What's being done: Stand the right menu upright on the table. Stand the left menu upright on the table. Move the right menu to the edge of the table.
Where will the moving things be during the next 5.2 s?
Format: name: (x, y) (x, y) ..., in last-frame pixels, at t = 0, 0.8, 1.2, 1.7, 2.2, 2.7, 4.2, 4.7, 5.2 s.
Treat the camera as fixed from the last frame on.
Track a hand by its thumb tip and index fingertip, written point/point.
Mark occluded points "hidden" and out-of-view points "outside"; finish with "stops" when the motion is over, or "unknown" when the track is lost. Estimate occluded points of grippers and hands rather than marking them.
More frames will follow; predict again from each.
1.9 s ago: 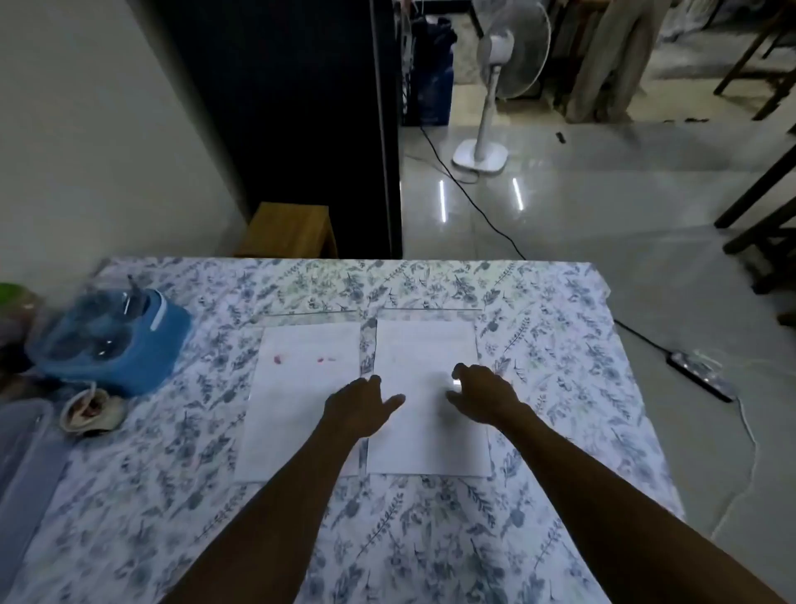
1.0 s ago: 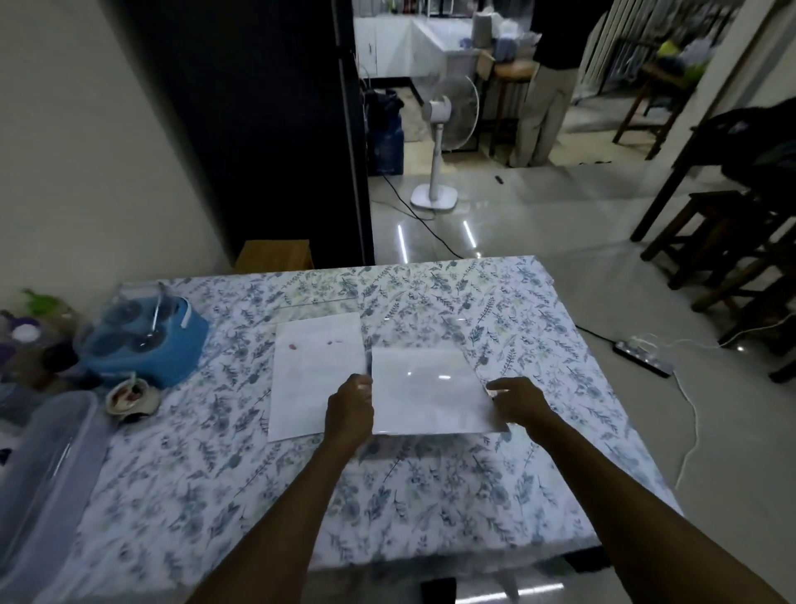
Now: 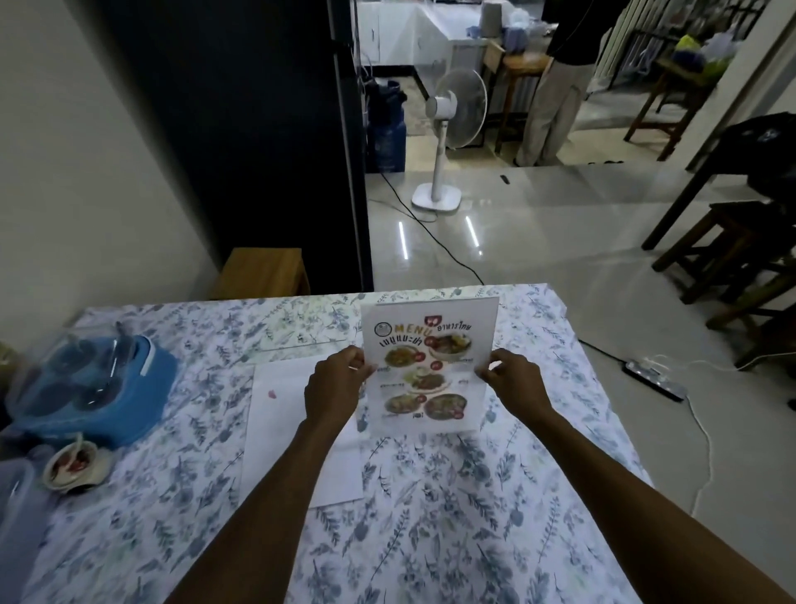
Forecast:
Chinese food menu in acrylic stand: (291, 426) (291, 426) (291, 426) (284, 438) (245, 492) (215, 444) (249, 374) (245, 372) (236, 374)
left hand: (375, 363)/(366, 366) (335, 390)/(328, 387) (249, 464)/(244, 461) (214, 517)/(226, 493) (137, 548)/(133, 537) (74, 441)/(90, 446) (181, 389)/(168, 380) (229, 407)/(214, 391) (325, 395)/(318, 370)
right hand: (478, 369)/(484, 367) (444, 406)/(481, 389) (348, 463)/(375, 447) (308, 501)/(335, 483) (318, 555)/(308, 526) (270, 423)/(292, 449) (318, 364)/(322, 362) (352, 397)/(356, 394) (429, 425)/(433, 422)

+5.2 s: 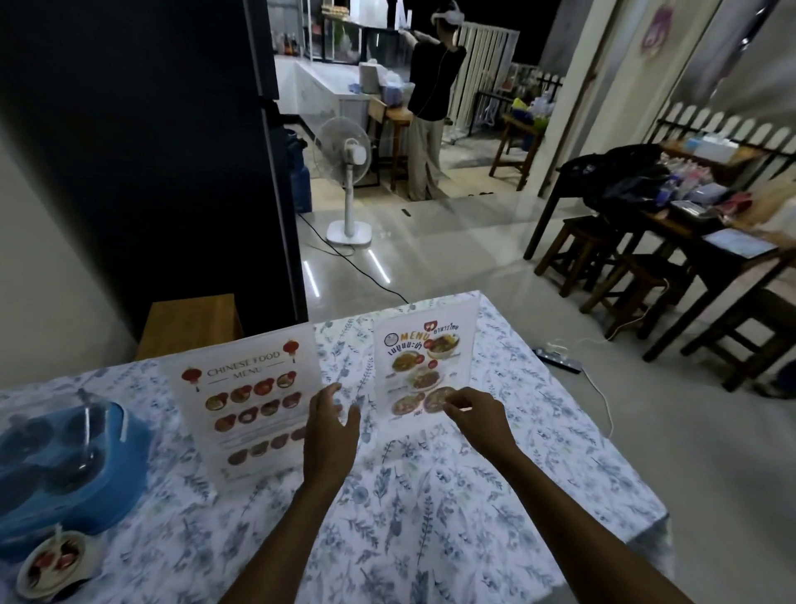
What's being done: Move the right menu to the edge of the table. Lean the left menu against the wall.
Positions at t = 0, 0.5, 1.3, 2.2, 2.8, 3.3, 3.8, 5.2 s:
Thai food menu in acrylic stand: (425, 366) (424, 369) (415, 374) (429, 362) (476, 300) (451, 267) (451, 268) (458, 269)
left hand: (359, 400)/(343, 382) (421, 391)/(389, 371) (395, 403)/(379, 390) (408, 385)/(399, 372) (464, 316)/(455, 306) (443, 287)/(434, 278) (443, 287)/(433, 283) (301, 478)/(275, 474)
right hand: (448, 405)/(449, 404) (474, 391)/(497, 362) (473, 387)/(472, 375) (481, 372)/(487, 373) (520, 309)/(525, 309) (495, 278)/(499, 277) (492, 283)/(492, 279) (356, 448)/(358, 418)

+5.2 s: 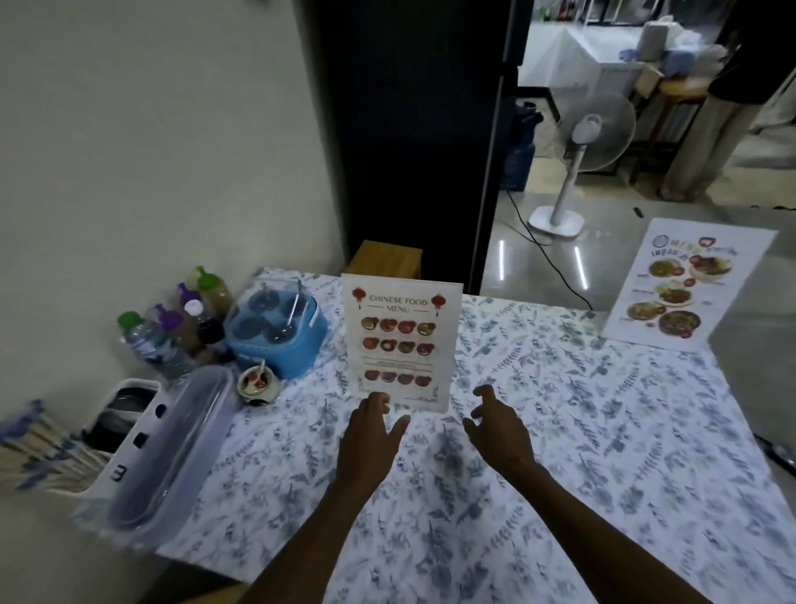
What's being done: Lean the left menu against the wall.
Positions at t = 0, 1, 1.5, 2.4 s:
Chinese food menu in acrylic stand: (400, 345) (399, 283) (298, 228) (265, 233)
left hand: (406, 413)/(389, 399) (354, 272)/(352, 269) (263, 221)/(264, 222) (250, 244)/(248, 247)
right hand: (463, 417)/(476, 392) (431, 306)/(434, 293) (330, 253)/(336, 245) (295, 258)/(299, 257)

